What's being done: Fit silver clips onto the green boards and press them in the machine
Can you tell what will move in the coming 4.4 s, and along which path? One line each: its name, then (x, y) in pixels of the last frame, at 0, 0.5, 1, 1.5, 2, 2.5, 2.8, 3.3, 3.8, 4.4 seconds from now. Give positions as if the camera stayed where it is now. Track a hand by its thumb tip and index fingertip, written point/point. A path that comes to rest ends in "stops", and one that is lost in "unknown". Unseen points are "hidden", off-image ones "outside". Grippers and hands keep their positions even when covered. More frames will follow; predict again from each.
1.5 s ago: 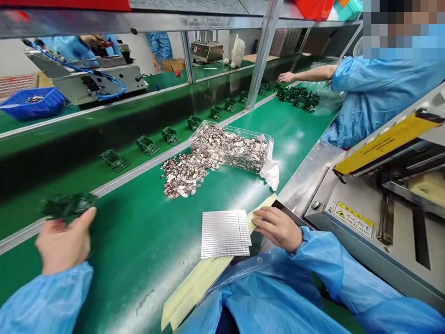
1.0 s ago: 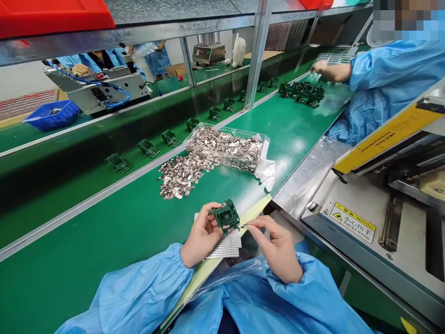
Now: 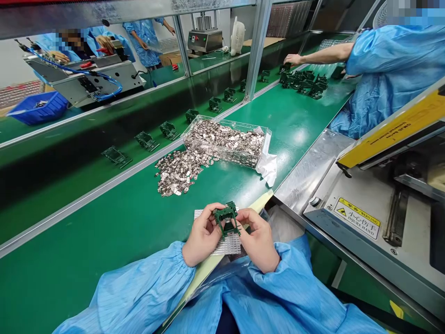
green plastic board: (226, 219) (226, 223) (225, 225) (231, 216) (225, 212) (225, 213) (229, 216) (222, 218) hidden outside
left hand: (227, 222)/(225, 209) (229, 226)/(226, 211) (225, 228)/(224, 214) (230, 221)/(232, 207) (227, 216)/(223, 201) (223, 218)/(223, 203) (224, 220)/(224, 205) (219, 226)/(219, 209) (394, 264)/(409, 222) outside
right hand: (233, 219)/(235, 224) (231, 223)/(237, 227) (252, 233)/(250, 240) (240, 252)/(237, 264) (248, 247)/(250, 254) (233, 218)/(229, 218) (229, 216)/(228, 219) (230, 226)/(236, 212) unknown

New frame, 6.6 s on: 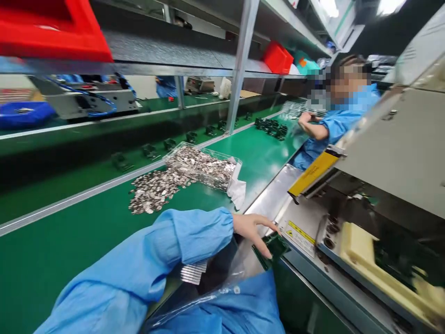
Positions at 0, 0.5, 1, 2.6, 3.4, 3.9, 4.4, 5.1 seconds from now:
green plastic board: (271, 249) (268, 247) (70, 179) (103, 164) stops
green plastic board: hidden outside outside hidden (173, 227) (178, 233) (179, 235) (178, 239)
small silver clip: hidden hidden hidden (195, 200) (196, 232) hidden hidden hidden
left hand: (270, 261)/(280, 239) (267, 255)/(276, 233) (83, 179)/(61, 172) unknown

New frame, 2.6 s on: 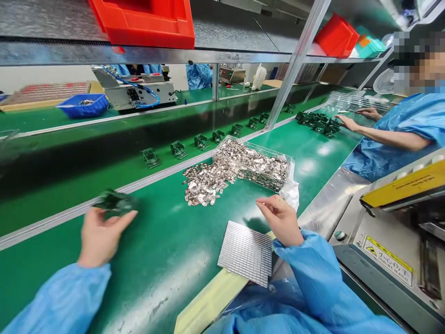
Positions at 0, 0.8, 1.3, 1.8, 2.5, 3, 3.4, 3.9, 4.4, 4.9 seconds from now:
green plastic board: hidden (256, 231) (260, 237) (261, 240) (263, 245) (282, 252) (278, 242) (275, 239) (270, 240) (271, 247)
ribbed silver sheet: (246, 252) (246, 252) (246, 252) (246, 252) (246, 252) (246, 252) (251, 260) stops
small silver clip: (259, 201) (270, 237) hidden hidden hidden hidden hidden hidden hidden hidden
right hand: (259, 204)/(255, 203) (278, 239)/(269, 234) (262, 241)/(261, 246) (259, 241)/(260, 247) (261, 246)/(263, 250) (290, 258)/(281, 261) (272, 274)/(262, 288) (271, 273)/(271, 283) (268, 243)/(265, 244) (273, 246)/(276, 240)

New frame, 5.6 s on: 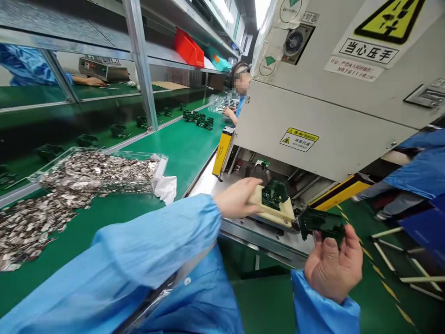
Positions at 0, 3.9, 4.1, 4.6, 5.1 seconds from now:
green plastic board: hidden hidden outside (41, 286) (52, 287)
small silver clip: hidden (106, 210) (38, 254) hidden hidden
right hand: (324, 235)/(346, 228) (104, 215)/(113, 210) (30, 250)/(60, 238) (63, 281)/(70, 258) (62, 285)/(75, 261)

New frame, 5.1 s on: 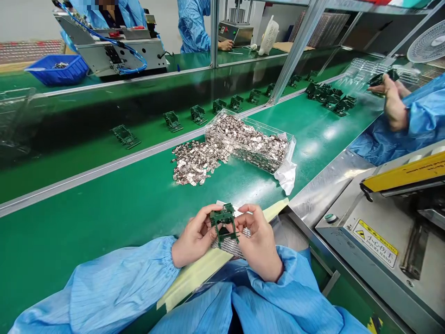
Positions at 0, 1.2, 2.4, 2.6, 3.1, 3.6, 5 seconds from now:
green plastic board: (225, 223) (226, 232) (248, 215) (247, 215) (247, 217) (251, 221) outside
ribbed silver sheet: (232, 239) (232, 239) (237, 237) (229, 219) stops
left hand: (220, 229)/(222, 210) (225, 236)/(223, 219) (248, 221)/(243, 204) (248, 221)/(242, 204) (245, 223)/(243, 205) (244, 227)/(247, 212) outside
right hand: (231, 226)/(238, 213) (230, 234)/(242, 233) (251, 252)/(245, 264) (244, 253)/(245, 268) (260, 228)/(257, 227) (249, 221)/(254, 228) outside

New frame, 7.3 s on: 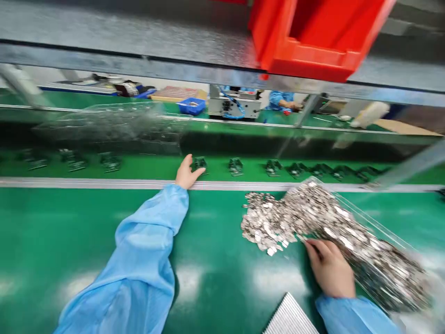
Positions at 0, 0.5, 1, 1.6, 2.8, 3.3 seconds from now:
green plastic board: (110, 162) (106, 163) (148, 194) (219, 246) outside outside
small silver clip: (302, 238) (303, 239) (333, 270) outside hidden hidden
left hand: (202, 169)/(192, 155) (116, 162)/(98, 157) unknown
right hand: (308, 244)/(306, 242) (307, 247)/(310, 246) (339, 275)/(330, 268) outside outside outside

